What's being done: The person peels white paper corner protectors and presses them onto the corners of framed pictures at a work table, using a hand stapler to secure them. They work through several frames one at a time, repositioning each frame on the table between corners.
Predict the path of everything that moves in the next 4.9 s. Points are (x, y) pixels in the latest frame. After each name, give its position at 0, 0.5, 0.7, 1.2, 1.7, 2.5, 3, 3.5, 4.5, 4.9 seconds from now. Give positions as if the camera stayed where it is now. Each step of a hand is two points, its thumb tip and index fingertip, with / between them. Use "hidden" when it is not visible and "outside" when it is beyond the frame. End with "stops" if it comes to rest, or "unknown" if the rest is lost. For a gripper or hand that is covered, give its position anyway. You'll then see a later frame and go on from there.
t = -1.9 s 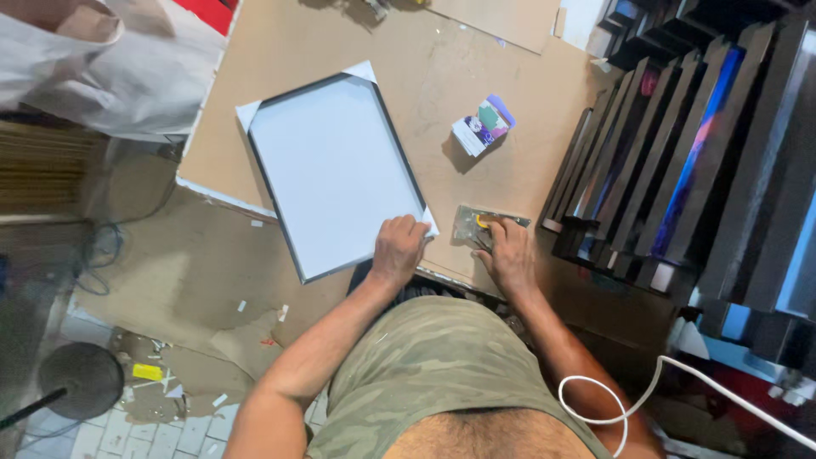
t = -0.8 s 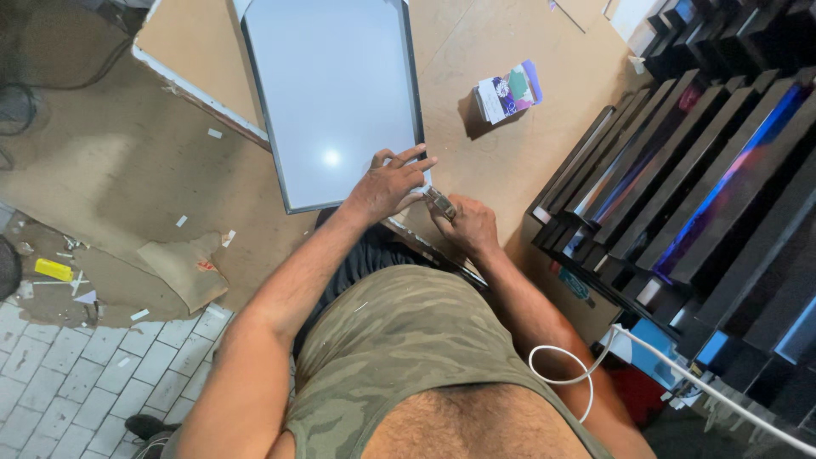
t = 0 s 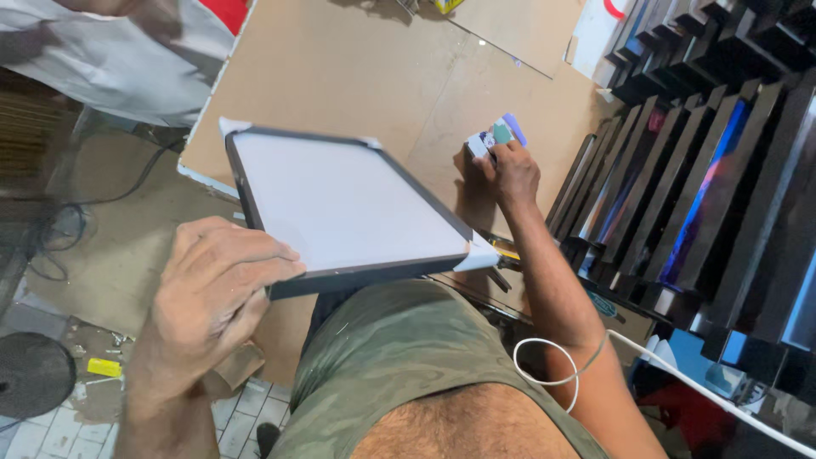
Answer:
black-framed boat picture: (344, 207) (364, 186) (366, 173) (354, 149) (353, 159) (366, 206) (352, 188) (358, 192) (361, 189) (388, 200)
metal staple gun with yellow grip: (504, 256) (504, 256) (504, 256) (504, 256) (504, 256) (504, 256) (493, 254) (482, 260) (510, 265) (509, 291)
white paper corner protector: (495, 136) (502, 134) (493, 144) (569, 153) (495, 160) (466, 224) (453, 226) (447, 236) stops
left hand: (272, 291)/(289, 267) (395, 200)/(394, 141) (405, 183)/(400, 120) (431, 174)/(426, 82) (429, 157)/(388, 94) (456, 268)/(486, 222) (466, 255)/(467, 237) (455, 257)/(458, 240) (434, 267)/(442, 231) (505, 298)/(505, 289)
right hand: (475, 155)/(487, 148) (500, 139)/(503, 140) (488, 160)/(483, 160) (548, 163)/(572, 143) (497, 168)/(512, 148) (473, 196)/(464, 219) (483, 273)/(501, 242) (468, 268)/(479, 265) (499, 271)/(518, 262) (519, 286)/(513, 278)

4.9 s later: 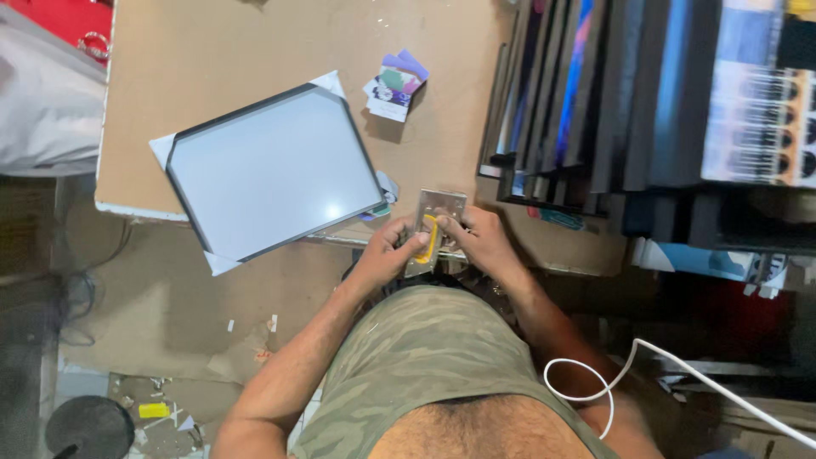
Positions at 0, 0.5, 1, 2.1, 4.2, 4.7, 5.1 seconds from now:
metal staple gun with yellow grip: (433, 229) (455, 233) (470, 247) (551, 337) (567, 359) (571, 365) (576, 361)
left hand: (428, 237)/(431, 229) (463, 238)/(455, 229) (450, 230)/(456, 230) (532, 344)/(525, 337) (540, 370)/(538, 366) (543, 379)/(541, 374) (548, 369)/(548, 361)
right hand: (439, 221)/(437, 215) (486, 266)/(487, 250) (572, 288)/(564, 280) (773, 101)/(757, 76) unknown

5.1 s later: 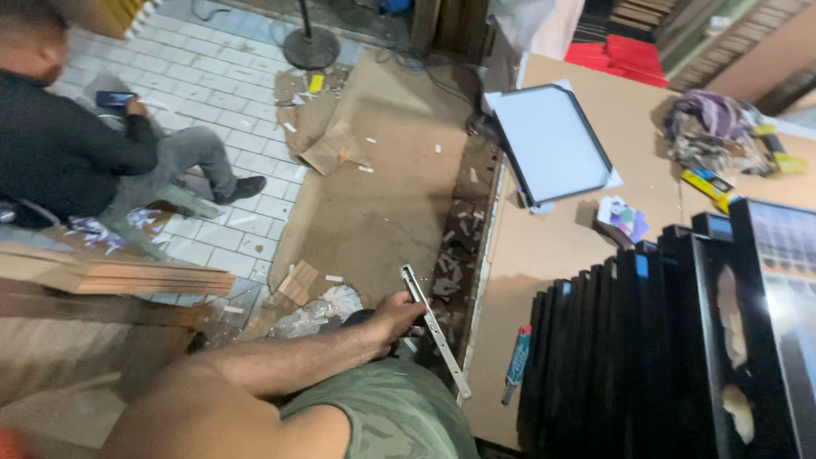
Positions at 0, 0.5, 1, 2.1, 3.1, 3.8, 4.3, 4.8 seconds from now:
metal staple gun with yellow grip: (435, 330) (440, 343) (469, 382) (480, 331) (503, 243) (509, 285) (504, 296) (502, 291)
strip of metal staples: hidden hidden outside (493, 191) hidden hidden hidden hidden
left hand: (437, 297)/(437, 303) (443, 316)/(444, 317) (477, 356)/(486, 341) (481, 256)/(492, 256) (513, 197)/(516, 201) (538, 198)/(560, 183) (548, 196)/(587, 200) (559, 187)/(581, 194)

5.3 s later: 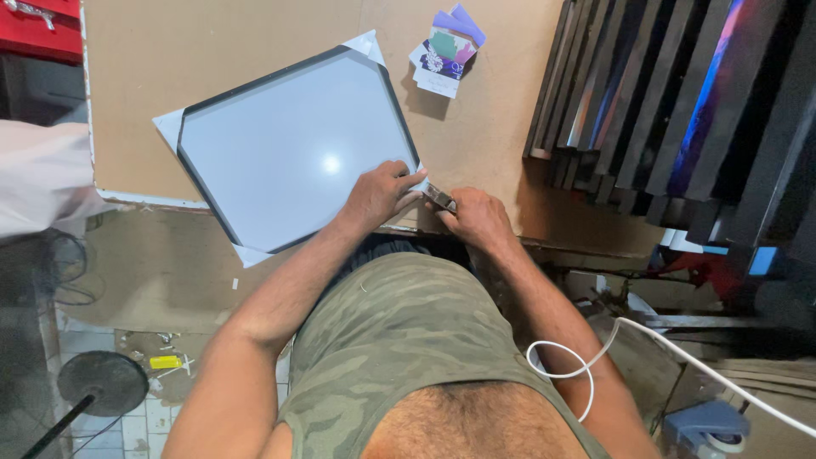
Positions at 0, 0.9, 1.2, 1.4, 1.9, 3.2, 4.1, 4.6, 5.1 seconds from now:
black-framed boat picture: (291, 150) (342, 241) (561, 373) (663, 363) outside (791, 206) (785, 249) stops
black-framed clock tower picture: outside outside outside outside outside outside outside outside (746, 92)
metal staple gun with yellow grip: (440, 198) (507, 186) stops
white paper corner protector: (418, 182) (442, 235) (602, 338) (675, 342) (768, 447) (808, 262) hidden hidden hidden
left hand: (429, 190)/(440, 162) (407, 293)/(389, 265) (622, 414)/(613, 391) (686, 399)/(707, 373) (709, 337)/(709, 283) (696, 250)/(732, 203) outside outside (465, 176)/(501, 136)
right hand: (436, 210)/(438, 207) (514, 261)/(539, 222) (615, 368)/(632, 331) (693, 371)/(705, 357) outside (790, 263)/outside outside unknown

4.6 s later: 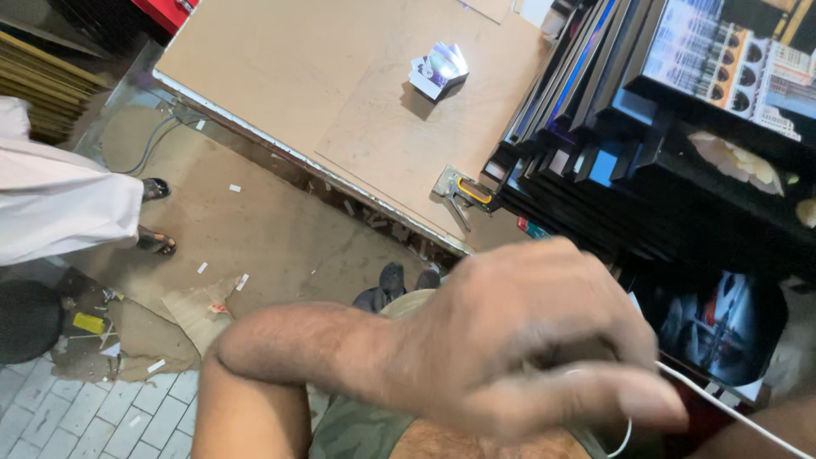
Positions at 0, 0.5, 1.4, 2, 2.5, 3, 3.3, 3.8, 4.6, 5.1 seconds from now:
black-framed clock tower picture: (739, 64) (624, 92) outside (235, 14) (234, 21) (241, 34) (237, 29) (223, 45) (224, 52) (211, 54)
white paper corner protector: hidden hidden (420, 47) outside outside outside outside (251, 1) (269, 21) (265, 35)
left hand: (634, 388)/(616, 355) (389, 42)/(429, 45) outside outside outside outside outside outside (243, 26)/outside (236, 38)/outside

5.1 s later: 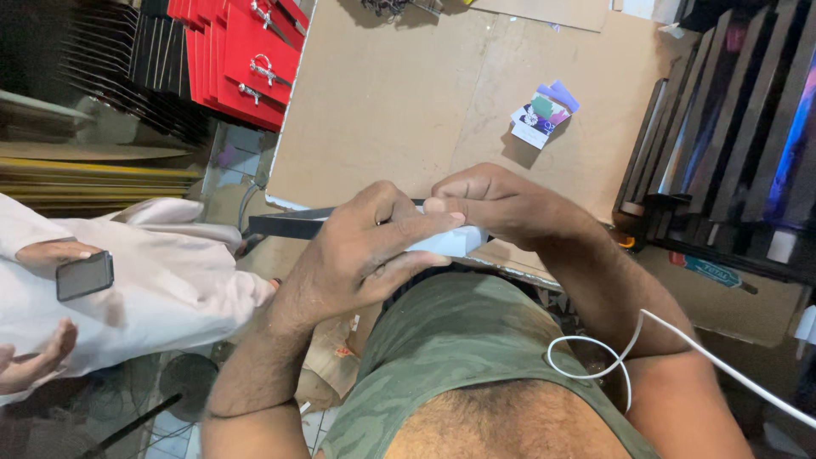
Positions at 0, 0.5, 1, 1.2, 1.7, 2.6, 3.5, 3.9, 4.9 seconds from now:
black-framed clock tower picture: (363, 227) (363, 169) (374, 146) (374, 148) (371, 148) (321, 211) (290, 154) (290, 169) (363, 168)
metal staple gun with yellow grip: (621, 238) (582, 234) (529, 233) (490, 219) (455, 211) (333, 196) (333, 196) (333, 196) (520, 224)
white paper corner protector: (453, 240) (459, 201) (464, 204) (462, 204) (459, 204) (451, 215) hidden hidden (430, 88)
white paper corner protector: hidden hidden hidden hidden hidden (528, 92) (430, 128) (427, 165) (468, 195)
left hand: (434, 264)/(448, 206) (443, 229)/(445, 199) (472, 221)/(468, 203) (469, 221)/(465, 203) (467, 219)/(463, 200) (346, 257)/(337, 223) (395, 145)/(340, 117) (402, 191)/(368, 150) (477, 209)/(471, 196)
right hand: (439, 207)/(451, 232) (564, 246)/(585, 221) (537, 249)/(547, 239) (501, 237)/(514, 234) (478, 233)/(489, 228) (542, 84)/(550, 83) (454, 136)/(469, 122) (456, 156)/(450, 146) (533, 242)/(544, 232)

